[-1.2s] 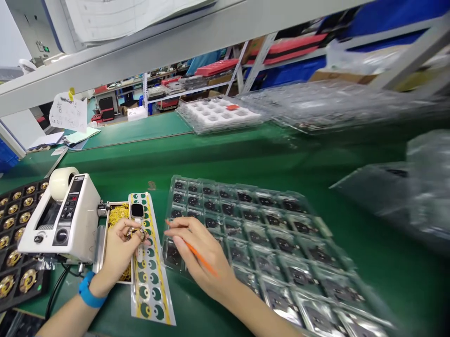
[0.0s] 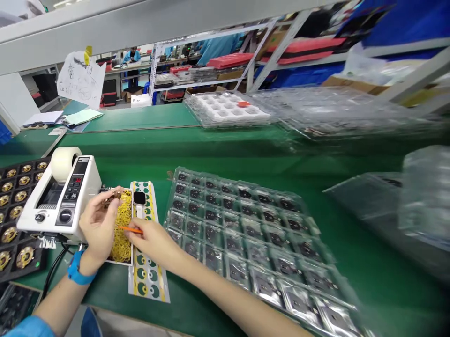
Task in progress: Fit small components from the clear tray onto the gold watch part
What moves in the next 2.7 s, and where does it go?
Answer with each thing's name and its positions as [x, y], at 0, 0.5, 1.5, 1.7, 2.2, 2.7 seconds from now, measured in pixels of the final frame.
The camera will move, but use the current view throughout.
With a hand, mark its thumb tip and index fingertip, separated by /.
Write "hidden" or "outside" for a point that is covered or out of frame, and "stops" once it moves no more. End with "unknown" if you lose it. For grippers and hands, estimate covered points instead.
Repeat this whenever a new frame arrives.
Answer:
gold round watch part: [115, 195] [136, 210] [136, 210] [139, 210] [153, 219] [161, 224]
orange stick tool: [132, 230] [239, 193] [237, 176] [238, 173] [197, 185] [185, 259]
left hand: [118, 199]/[116, 192] [127, 216]/[133, 211] [129, 202]/[131, 200] [134, 202]/[136, 198] [158, 213]/[157, 212] [163, 221]/[156, 242]
right hand: [133, 230]/[136, 236] [234, 200]/[227, 198] [237, 182]/[241, 177] [231, 179]/[236, 174] [199, 186]/[195, 188] [177, 245]/[159, 234]

